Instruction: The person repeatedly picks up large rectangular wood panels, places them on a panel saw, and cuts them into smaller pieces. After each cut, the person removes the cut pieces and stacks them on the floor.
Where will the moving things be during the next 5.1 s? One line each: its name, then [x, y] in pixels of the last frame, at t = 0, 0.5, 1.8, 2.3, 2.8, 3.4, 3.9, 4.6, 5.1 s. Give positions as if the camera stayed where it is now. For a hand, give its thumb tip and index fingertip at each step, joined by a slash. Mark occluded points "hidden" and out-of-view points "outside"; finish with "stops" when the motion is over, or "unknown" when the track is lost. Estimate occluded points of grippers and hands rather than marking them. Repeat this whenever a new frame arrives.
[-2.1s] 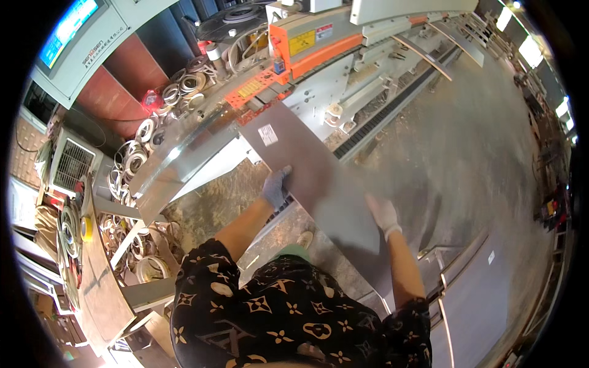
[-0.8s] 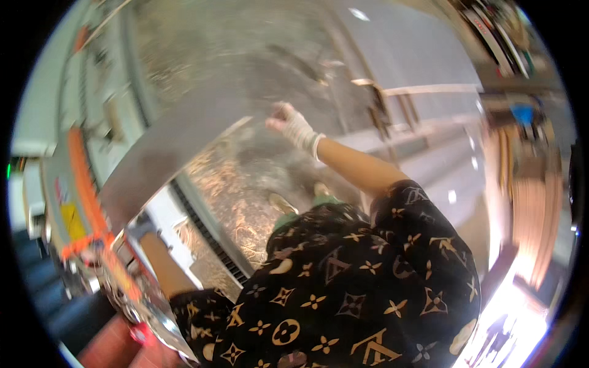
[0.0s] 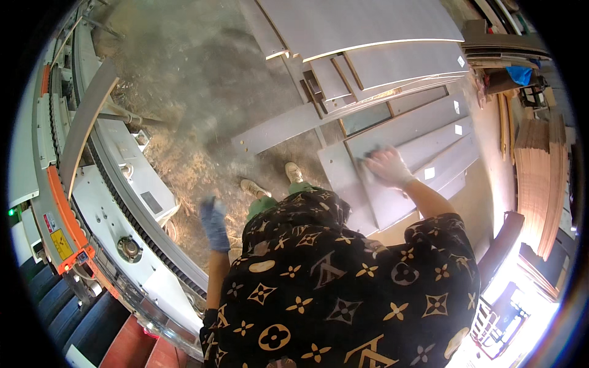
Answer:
narrow grey wood strip: [410, 140] [195, 215] [132, 185] [70, 55] stops
short narrow grey wood strip: [437, 164] [437, 164] [437, 164] [437, 164] [438, 171] [244, 238] [122, 252] [100, 215] [54, 145]
left hand: [221, 201]/[212, 190] [153, 234]/[160, 222] [103, 233]/[105, 228] [132, 231]/[124, 231] [228, 233]/[212, 222] [215, 225]/[221, 219] [121, 247]/[123, 243] [102, 220]/[105, 215] [171, 200]/[171, 191]
right hand: [377, 177]/[368, 158] [312, 175]/[289, 148] [130, 168]/[114, 166] [364, 195]/[354, 162] [417, 192]/[409, 172] [318, 227]/[302, 201] [165, 211]/[143, 205] [126, 185]/[113, 181] [352, 198]/[366, 188]

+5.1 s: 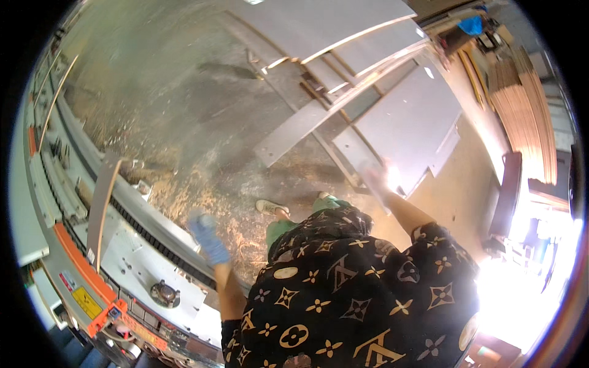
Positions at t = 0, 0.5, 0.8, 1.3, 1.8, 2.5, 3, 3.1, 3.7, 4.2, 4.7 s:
large grey wood panel: [407, 124] [423, 128] [431, 134] [395, 200] [328, 298] [235, 297] [189, 244] [196, 235] [48, 92] stops
large grey wood panel: [354, 150] [354, 150] [354, 150] [354, 150] [354, 150] [354, 150] [354, 150] [354, 150] [417, 145] [394, 177] [339, 276]
left hand: [203, 217]/[199, 210] [355, 137]/[346, 120] [365, 166]/[354, 150] [327, 263]/[327, 257] [292, 360]/[288, 350] [223, 318]/[220, 314] [167, 296]/[166, 286] [162, 297]/[163, 286] [386, 196]/[379, 196] [293, 264]/[294, 256] [240, 358]/[243, 352]
right hand: [372, 170]/[381, 158] [398, 179]/[410, 178] [419, 182]/[412, 185] [425, 179]/[425, 172] [413, 167]/[403, 168] [305, 180]/[301, 173] [257, 147]/[261, 147] [262, 139]/[261, 134] [412, 198]/[410, 199] [441, 169]/[434, 167] [419, 181]/[406, 174]

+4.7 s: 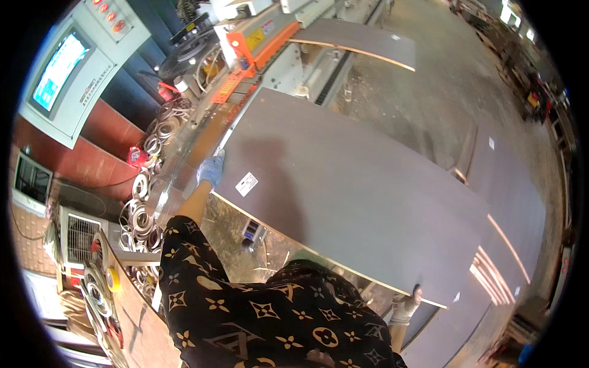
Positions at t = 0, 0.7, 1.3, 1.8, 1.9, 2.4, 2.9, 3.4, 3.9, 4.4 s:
large grey wood panel: [345, 198] [298, 137] [343, 126] [387, 7] stops
wide grey wood panel: [511, 198] [511, 198] [511, 198] [508, 188] [509, 191] [480, 198] [453, 191] [376, 202] [293, 183] [302, 159]
left hand: [222, 151]/[220, 161] [246, 150]/[234, 144] [254, 117]/[245, 113] [259, 150]/[251, 140] [262, 158]/[253, 147] [379, 208]/[378, 209] [290, 172]/[295, 179] [237, 187]/[246, 186] [217, 200]/[221, 196] [222, 180]/[231, 175]
right hand: [418, 289]/[419, 276] [371, 207]/[366, 204] [381, 164]/[376, 163] [469, 194]/[461, 191] [472, 190]/[466, 186] [396, 240]/[396, 235] [494, 260]/[492, 264] [484, 276]/[473, 274] [434, 252]/[428, 249] [434, 244]/[430, 242]

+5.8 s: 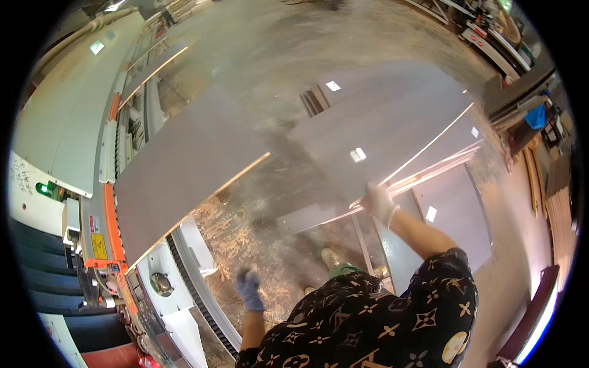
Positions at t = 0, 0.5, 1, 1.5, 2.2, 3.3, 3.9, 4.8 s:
large grey wood panel with drilled holes: [382, 138] [326, 231] [272, 269] [261, 283] [269, 264] [201, 298] [195, 245] [145, 87]
left hand: [250, 276]/[247, 271] [257, 298]/[261, 293] [227, 332]/[225, 324] [224, 329]/[217, 328] [178, 265]/[183, 260] [188, 319]/[178, 318] [169, 285]/[169, 284] [248, 280]/[243, 275]
right hand: [369, 184]/[364, 185] [429, 216]/[414, 212] [434, 206]/[428, 209] [419, 208]/[407, 208] [424, 203]/[412, 203] [327, 255]/[320, 257] [277, 231]/[276, 230] [404, 174]/[426, 168]

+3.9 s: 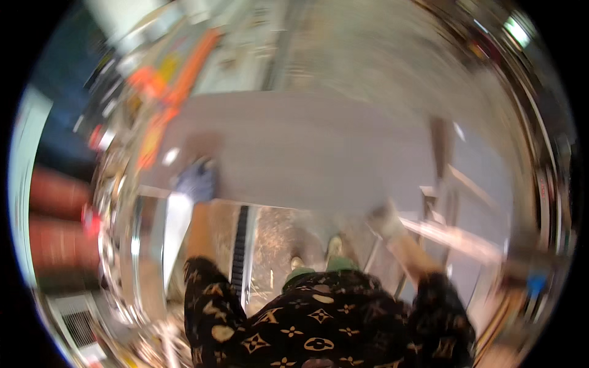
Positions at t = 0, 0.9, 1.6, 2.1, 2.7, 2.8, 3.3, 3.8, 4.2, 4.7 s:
large grey wood panel with drilled holes: [290, 152] outside stops
medium grey wood board: hidden [487, 225] [421, 199] [257, 143] [260, 91] [280, 91] [354, 54] stops
medium grey wood board: hidden [443, 208] hidden hidden hidden hidden [472, 219] [391, 194] [271, 172] [243, 155]
left hand: [205, 167]/[203, 166] [301, 219]/[297, 211] [341, 207]/[340, 203] [192, 165]/[193, 166] [185, 132]/[191, 131] [180, 126]/[188, 124] [302, 157]/[300, 148] [328, 189]/[331, 188] [194, 177]/[197, 175] [188, 157]/[187, 157]
right hand: [373, 198]/[364, 195] [449, 228]/[462, 236] [454, 236]/[445, 229] [336, 177]/[326, 176] [300, 134]/[286, 140] [296, 130]/[288, 134] [449, 225]/[444, 227] [444, 228]/[436, 220] [367, 186]/[356, 185] [312, 162]/[302, 167]

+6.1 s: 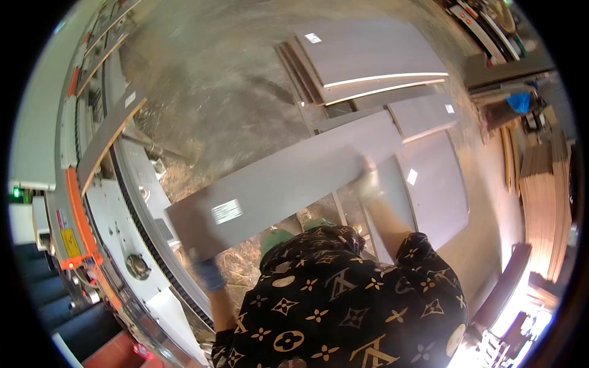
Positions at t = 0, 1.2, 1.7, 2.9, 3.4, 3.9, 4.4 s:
long grey wood board: [290, 181] [135, 232] [90, 136] [90, 136] [90, 136] [90, 136] hidden
short grey wood board: [421, 115] [421, 115] [421, 115] [296, 187] [162, 271] [142, 266] [113, 233]
left hand: [193, 250]/[194, 238] [127, 261]/[129, 252] [122, 253]/[121, 249] [253, 234]/[253, 225] [156, 287]/[157, 283] [141, 280]/[144, 273] [113, 256]/[119, 250]
right hand: [361, 158]/[346, 155] [201, 187]/[200, 189] [337, 146]/[347, 144] [368, 158]/[357, 158] [215, 232]/[212, 228] [167, 248]/[174, 233] [185, 222]/[182, 204]

